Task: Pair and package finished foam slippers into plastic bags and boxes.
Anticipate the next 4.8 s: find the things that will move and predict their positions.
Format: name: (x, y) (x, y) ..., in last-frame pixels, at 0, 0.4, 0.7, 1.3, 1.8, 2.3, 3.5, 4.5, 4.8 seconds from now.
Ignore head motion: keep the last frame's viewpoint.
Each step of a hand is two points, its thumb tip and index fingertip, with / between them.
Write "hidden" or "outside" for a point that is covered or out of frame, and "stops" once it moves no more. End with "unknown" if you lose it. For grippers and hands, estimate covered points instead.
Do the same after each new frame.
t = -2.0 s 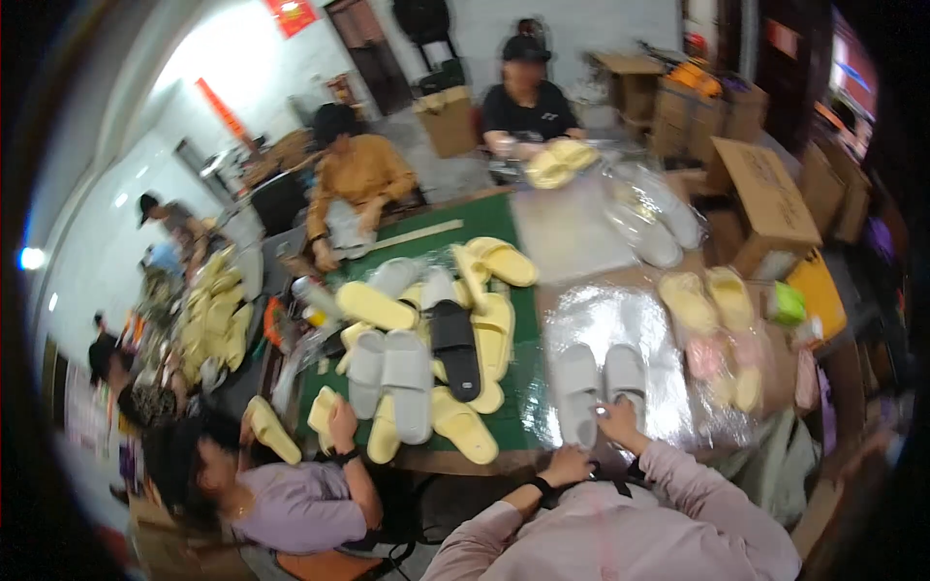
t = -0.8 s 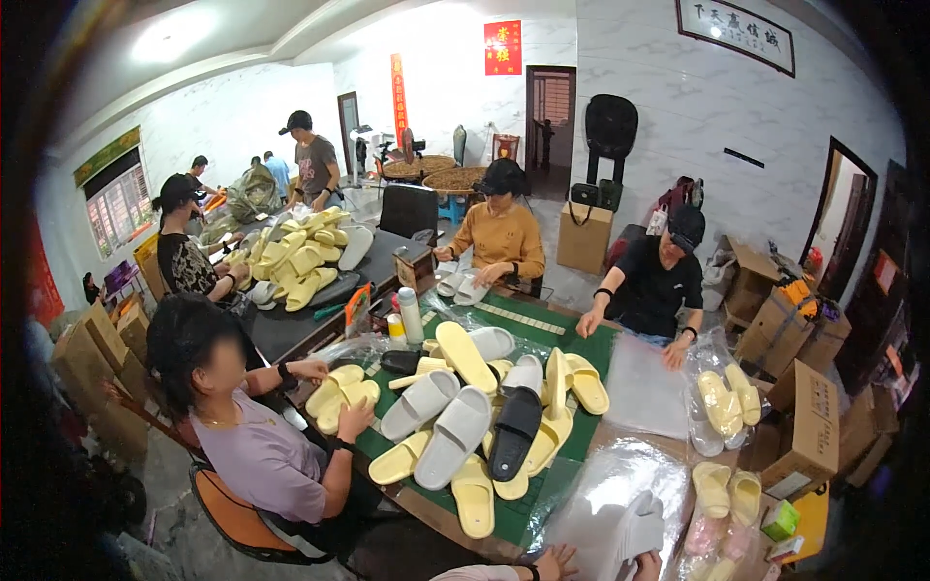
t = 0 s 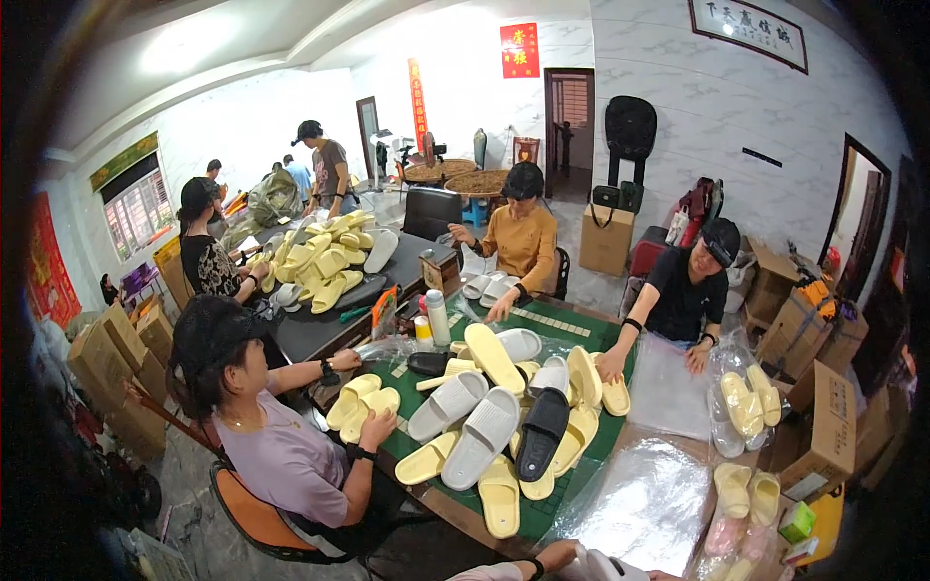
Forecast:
pair of gray foam slippers: (607, 569) (620, 565) (630, 564) (642, 564) (658, 554) (657, 537) (656, 515) (621, 553) (638, 536)
clear plastic bag: (636, 501) (639, 499) (643, 500) (647, 500) (649, 503) (649, 507) (651, 508) (670, 497) (672, 503)
left hand: (582, 543)/(593, 547) (590, 549)/(595, 546) (607, 543)/(614, 532) (631, 528)/(633, 527) (637, 553)/(647, 541) (640, 553)/(653, 538) (638, 561)/(660, 548) (614, 486)/(618, 479) (611, 494)/(621, 481)
right hand: outside/(643, 572) outside/(633, 580) (653, 576)/(645, 580) (651, 572)/(645, 575) (657, 566)/(657, 566) (651, 557)/(653, 557) (626, 547)/(640, 530) (636, 562)/(630, 559) (638, 544)/(635, 538)

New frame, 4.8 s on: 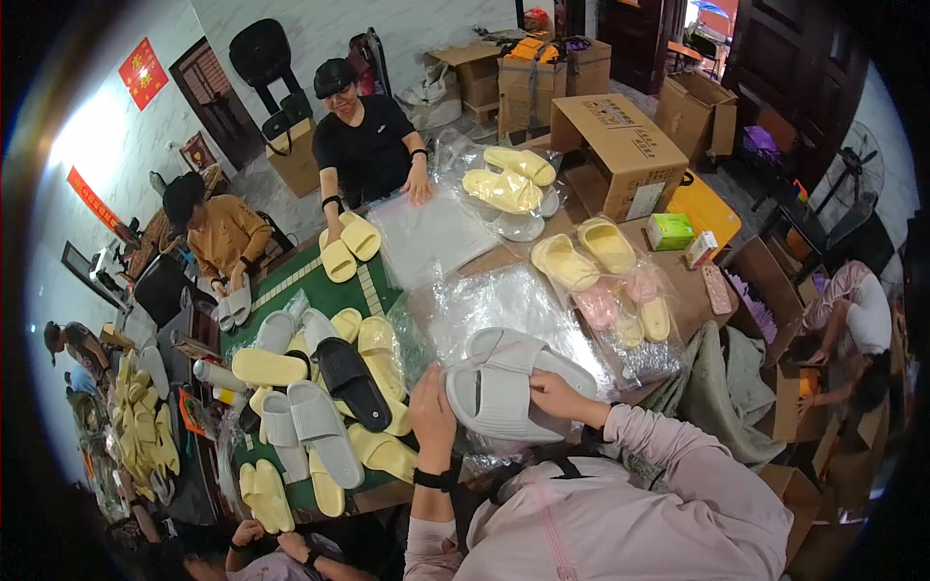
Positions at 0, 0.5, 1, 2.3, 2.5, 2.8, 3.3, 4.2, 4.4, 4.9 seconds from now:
pair of gray foam slippers: (514, 385) (502, 364) (526, 383) (565, 259) (558, 262) (564, 266) (577, 278) (697, 498) (701, 541) (683, 557)
clear plastic bag: (506, 341) (504, 354) (530, 377) (568, 264) (561, 266) (566, 271) (577, 282) (699, 503) (702, 545) (683, 563)
stack of bagged yellow and pink slippers: (606, 283) (606, 283) (606, 283) (621, 283) (618, 278) (620, 276) (608, 262) (774, 450) (771, 521) (749, 545)
gray-green woven sack: (722, 389) (722, 389) (722, 389) (722, 389) (722, 389) (722, 389) (722, 389) (722, 389) (715, 414) (717, 408)
left hand: (441, 387)/(436, 369) (501, 400)/(502, 380) (504, 382)/(512, 373) (596, 290)/(596, 288) (602, 302)/(603, 298) (611, 307)/(613, 300) (622, 352)/(621, 330) (595, 485)/(604, 478) (619, 482)/(631, 471) (609, 473)/(612, 465)
right hand: (523, 391)/(516, 388) (500, 401)/(499, 387) (482, 384)/(477, 374) (664, 323)/(664, 310) (660, 310)/(649, 304) (628, 298)/(627, 307) (621, 283)/(619, 289) (776, 507)/(783, 502) (755, 568)/(762, 563) outside

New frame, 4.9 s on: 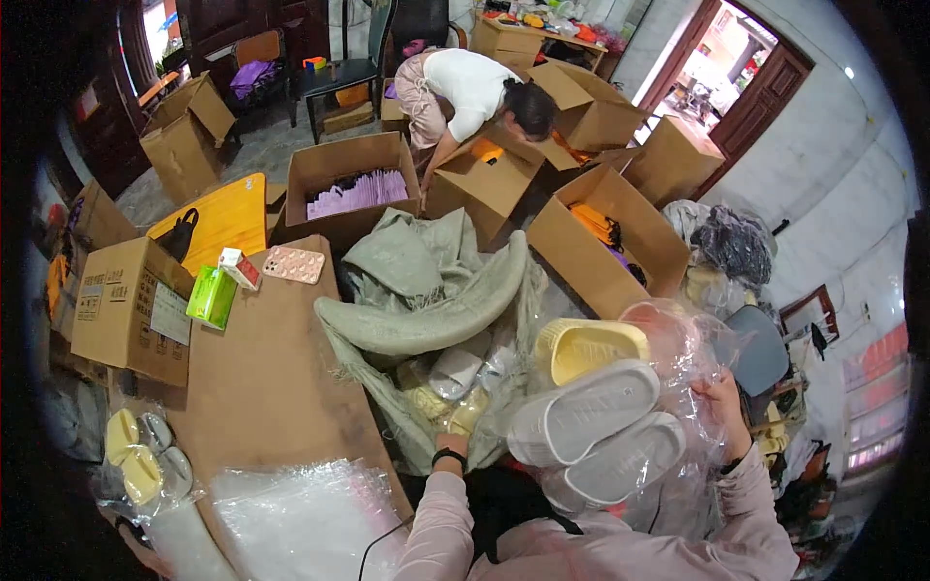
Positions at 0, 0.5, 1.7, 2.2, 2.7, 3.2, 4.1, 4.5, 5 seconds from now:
pair of gray foam slippers: (602, 433) (473, 428) (470, 448) (447, 453) (465, 409) (491, 411) hidden hidden hidden
clear plastic bag: (610, 433) (485, 427) (477, 449) (455, 454) (476, 412) (496, 410) hidden hidden hidden
stack of bagged yellow and pink slippers: (632, 349) (485, 328) (481, 358) (423, 378) (487, 376) (466, 372) (458, 392) stops
left hand: (467, 440)/(458, 433) (479, 477)/(482, 460) (489, 503)/(501, 490) (506, 496)/(520, 469) (544, 490)/(578, 468) (550, 484)/(579, 462) (530, 459)/(544, 433) (529, 473)/(545, 452) (476, 498)/(468, 479)
right hand: (696, 385)/(696, 374) (599, 378)/(578, 376) (538, 442)/(519, 428) (448, 417)/(423, 399) (509, 402)/(504, 404) (523, 377)/(526, 370) (483, 368)/(474, 368) (517, 380)/(498, 366) (469, 449)/(459, 434)

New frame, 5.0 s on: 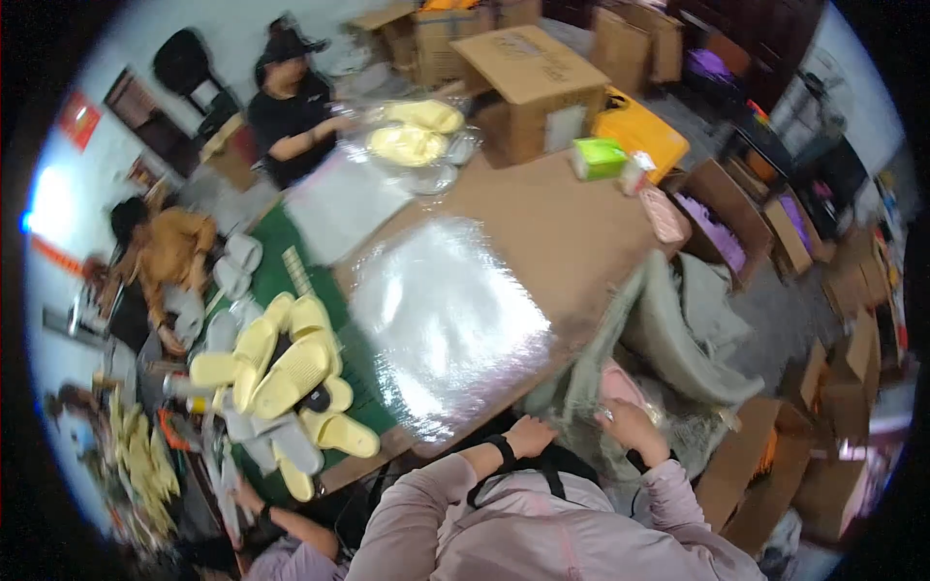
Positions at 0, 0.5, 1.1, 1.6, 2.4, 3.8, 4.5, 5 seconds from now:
left hand: (538, 447)/(552, 435) (412, 428)/(418, 416) (361, 422)/(366, 423) (356, 415)/(360, 400) (247, 369)/(249, 354) (391, 421)/(379, 374) (389, 371)/(365, 348) (450, 365)/(437, 356)
right hand: (601, 423)/(607, 410) (396, 470)/(359, 465) (337, 493)/(302, 500) (315, 473)/(273, 456) (306, 451)/(301, 433) (263, 405)/(255, 391) (289, 354)/(280, 347) (384, 273)/(384, 270)

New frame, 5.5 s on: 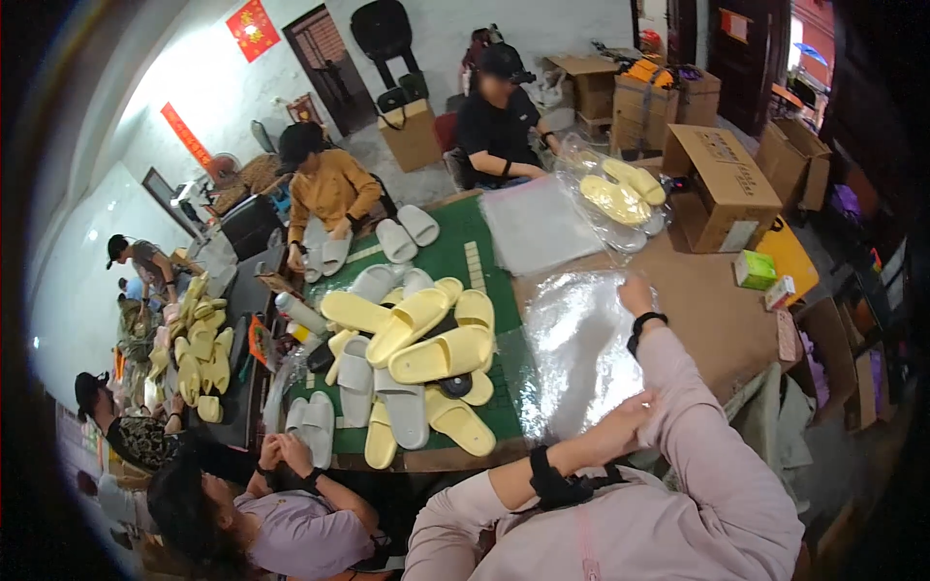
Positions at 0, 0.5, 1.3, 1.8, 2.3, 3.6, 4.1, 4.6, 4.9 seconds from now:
pair of yellow foam slippers: (424, 340) (424, 340) (424, 340) (424, 340) (424, 340) (417, 346) (417, 347) (446, 348) (484, 334)
left hand: (658, 407)/(667, 393) (528, 366)/(539, 347) (384, 311)/(374, 305) (587, 547)/(596, 504) outside (431, 360)/(408, 344) (394, 337)/(429, 344) (464, 342)/(449, 337) (497, 336)/(485, 333)
right hand: (623, 285)/(627, 282) (458, 488)/(453, 467) (452, 551)/(428, 532) (518, 506)/(505, 506) (505, 503)/(493, 500) (584, 428)/(586, 406) (579, 430)/(576, 417) (587, 432)/(592, 415) (594, 426)/(594, 412)

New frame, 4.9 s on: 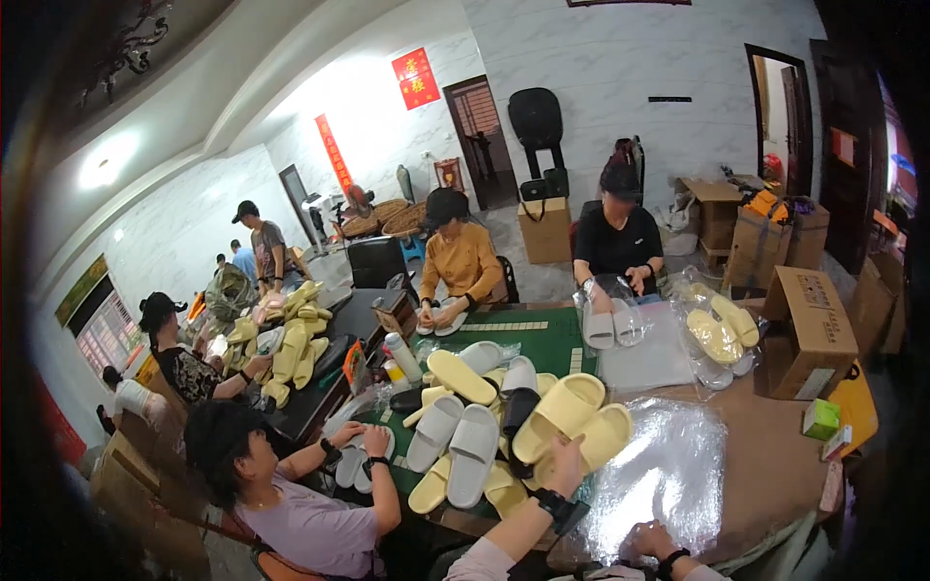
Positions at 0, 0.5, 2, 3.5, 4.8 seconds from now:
pair of yellow foam slippers: (574, 428) (635, 486) (676, 485) (695, 538) (697, 519)
left hand: (584, 433)/(574, 428) (639, 484)/(645, 483) (628, 558)/(633, 535) (631, 541)/(623, 533) (659, 521)/(667, 502)
right hand: (632, 542)/(638, 530) (678, 505)/(671, 503) (676, 508)/(680, 489) (700, 546)/(698, 529) (681, 540)/(686, 534)

